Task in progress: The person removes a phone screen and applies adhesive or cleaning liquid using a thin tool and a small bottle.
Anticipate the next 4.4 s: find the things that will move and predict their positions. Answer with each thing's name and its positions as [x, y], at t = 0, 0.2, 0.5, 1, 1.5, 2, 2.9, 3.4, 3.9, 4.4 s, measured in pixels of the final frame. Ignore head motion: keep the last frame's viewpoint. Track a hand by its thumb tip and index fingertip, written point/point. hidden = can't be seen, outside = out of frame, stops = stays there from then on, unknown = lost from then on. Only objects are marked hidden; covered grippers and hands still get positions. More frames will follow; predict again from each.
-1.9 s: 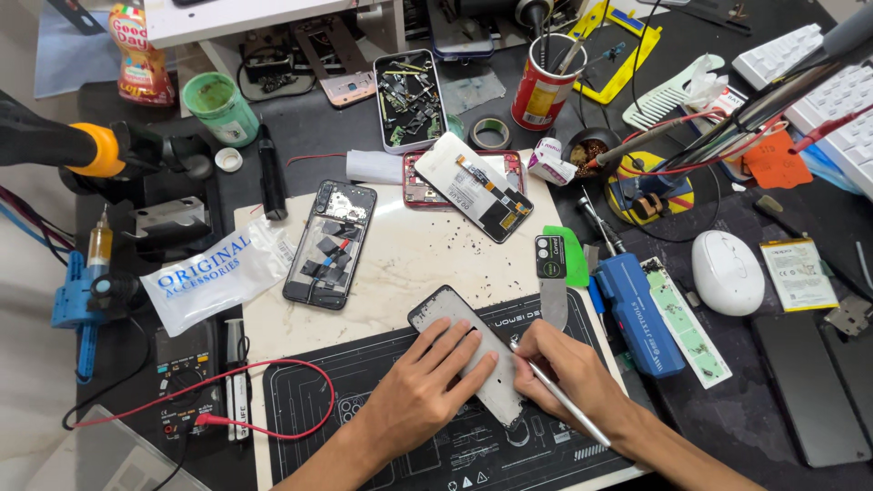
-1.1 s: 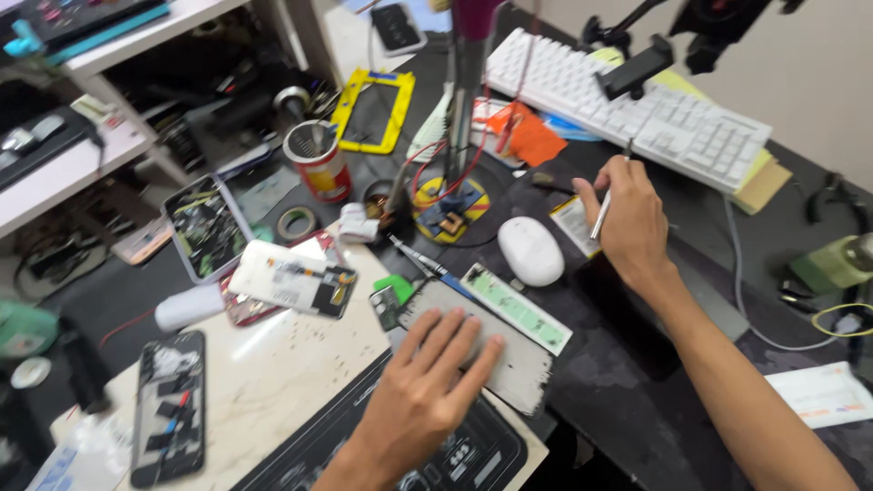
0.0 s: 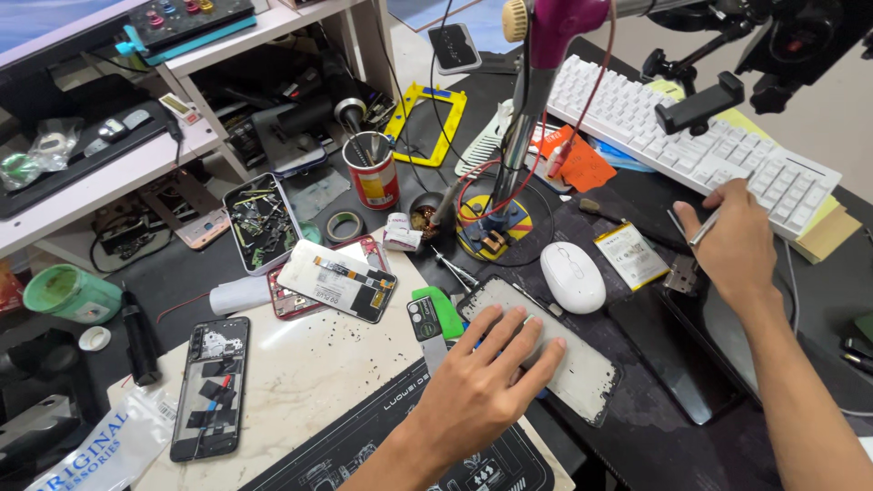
gray phone frame with black edges: [540, 349] [536, 347] [535, 345] [535, 349] [535, 348] [534, 348] [531, 346] [510, 333] [503, 335] [509, 341]
thin silver craft knife: [718, 214] [714, 215] [710, 215] [711, 212] [714, 211] [716, 214] [715, 211] [581, 284] stops
left hand: [532, 377]/[556, 339] [530, 376]/[553, 338] [528, 377]/[551, 340] [528, 377]/[549, 340] [528, 377]/[553, 341] [530, 378]/[553, 339] [526, 375]/[547, 338] [502, 361]/[523, 321] [498, 358]/[517, 323] [502, 365]/[521, 329]
right hand: [677, 207]/[714, 206] [677, 210]/[713, 207] [673, 213]/[710, 207] [671, 212]/[709, 204] [673, 209]/[709, 205] [676, 211]/[712, 207] [675, 208]/[711, 200] [575, 308]/[555, 271] [551, 328]/[549, 267] [550, 308]/[552, 265]

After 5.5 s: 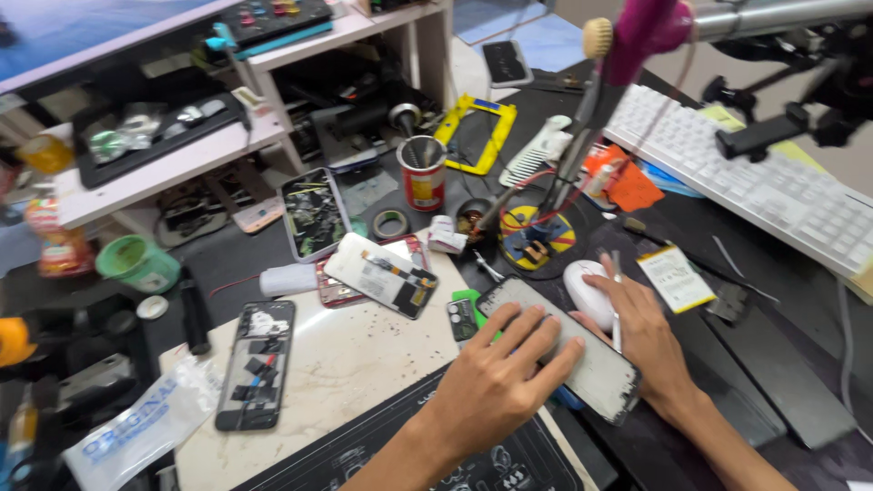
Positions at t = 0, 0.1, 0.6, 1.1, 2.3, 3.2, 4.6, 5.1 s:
gray phone frame with black edges: [558, 349] [565, 348] [591, 355] [579, 349] [559, 356] [515, 368] [498, 385] [458, 395]
thin silver craft knife: [617, 304] [633, 307] [757, 243] [756, 237] [720, 227] [697, 230] [719, 223] [683, 239]
left hand: [550, 376]/[572, 341] [553, 380]/[578, 341] [580, 384]/[609, 347] [571, 377]/[596, 344] [553, 379]/[575, 348] [510, 390]/[528, 362] [491, 409]/[510, 378] [454, 420]/[469, 386]
right hand: [576, 317]/[595, 265] [598, 306]/[620, 256] [710, 236]/[765, 231] [706, 237]/[759, 239] [679, 235]/[727, 229] [657, 234]/[700, 224] [671, 223]/[725, 222] [647, 223]/[680, 243]

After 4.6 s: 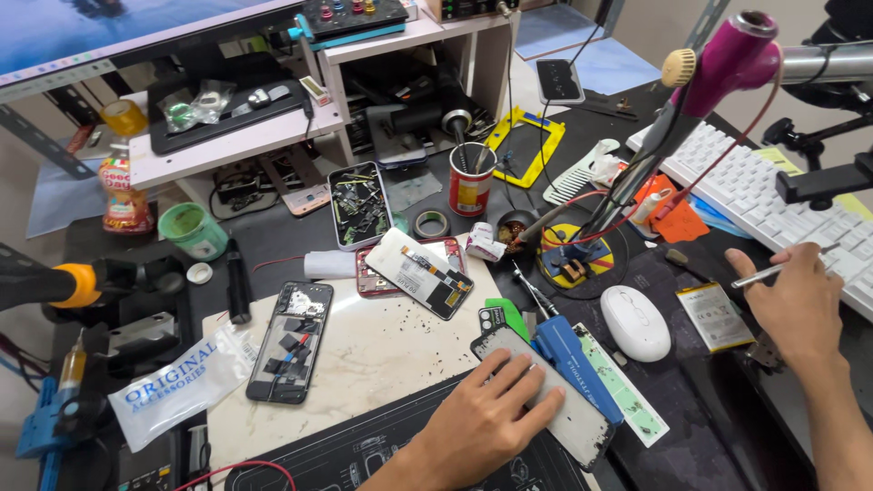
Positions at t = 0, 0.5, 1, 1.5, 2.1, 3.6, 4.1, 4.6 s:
gray phone frame with black edges: [543, 396] [500, 399] [442, 424] [424, 443] [421, 441] [425, 449] stops
thin silver craft knife: [782, 267] [746, 278] [629, 400] [517, 480] [507, 483] [511, 484] [515, 475] [517, 475]
left hand: [533, 419]/[557, 390] [493, 423]/[512, 393] [435, 452]/[454, 418] [424, 474]/[440, 437] [424, 471]/[439, 436] [424, 474]/[442, 442] stops
right hand: [729, 261]/[787, 268] [710, 256]/[742, 282] [590, 343]/[590, 331] [477, 463]/[483, 450] [469, 461]/[473, 443] [467, 462]/[475, 447] [475, 457]/[474, 436] [475, 463]/[479, 446]

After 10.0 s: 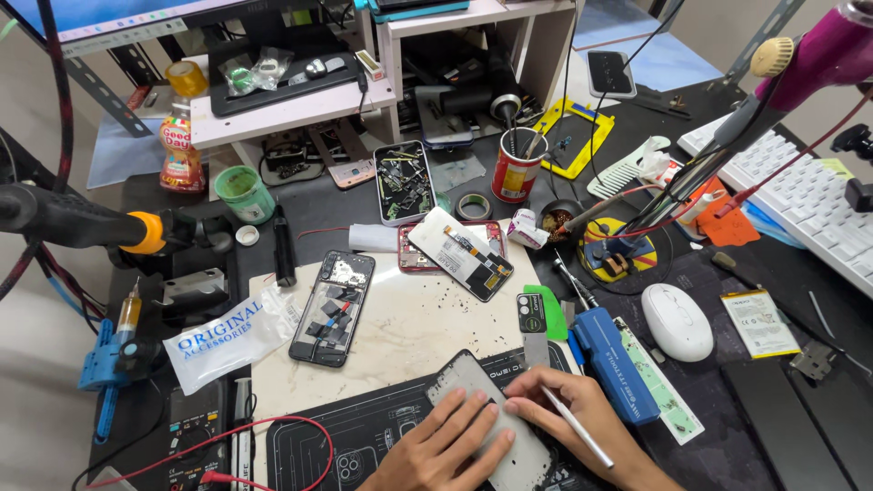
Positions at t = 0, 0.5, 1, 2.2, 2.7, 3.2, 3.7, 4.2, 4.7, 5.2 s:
gray phone frame with black edges: [490, 424] [479, 417] [476, 418] [471, 423] stops
thin silver craft knife: [569, 417] [531, 416] [530, 412] [559, 458] [551, 464] [555, 469] [553, 470] [551, 472] stops
left hand: [487, 454]/[506, 432] [479, 447]/[493, 418] [476, 449]/[494, 418] [468, 449]/[492, 418] stops
right hand: [511, 406]/[511, 398] [503, 395]/[511, 389] [504, 397]/[510, 389] [522, 443]/[526, 433] [512, 443]/[519, 430] stops

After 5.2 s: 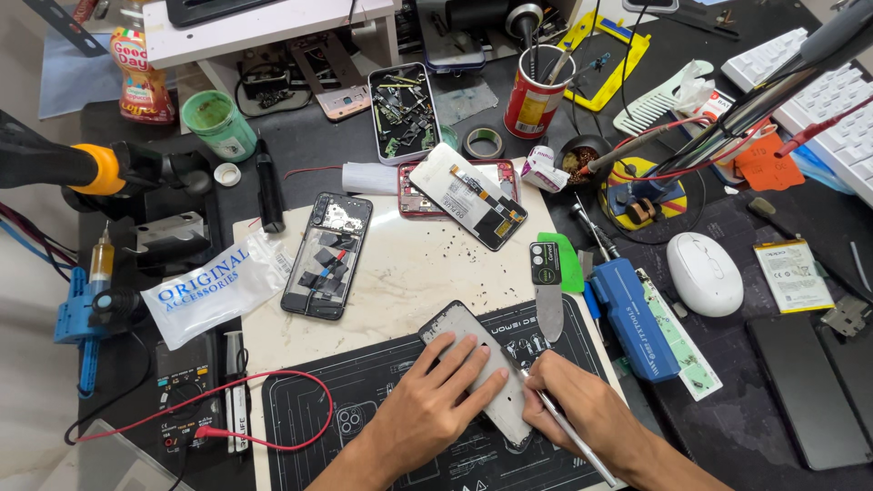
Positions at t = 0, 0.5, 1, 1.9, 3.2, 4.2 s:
thin silver craft knife: [566, 430] [560, 419] [567, 426] [576, 448] [561, 423] [564, 421]
right hand: [525, 398]/[536, 386] [521, 394]/[534, 382] [524, 397]/[535, 385] [536, 415]/[552, 403] [519, 393]/[532, 381] [521, 395]/[532, 379]

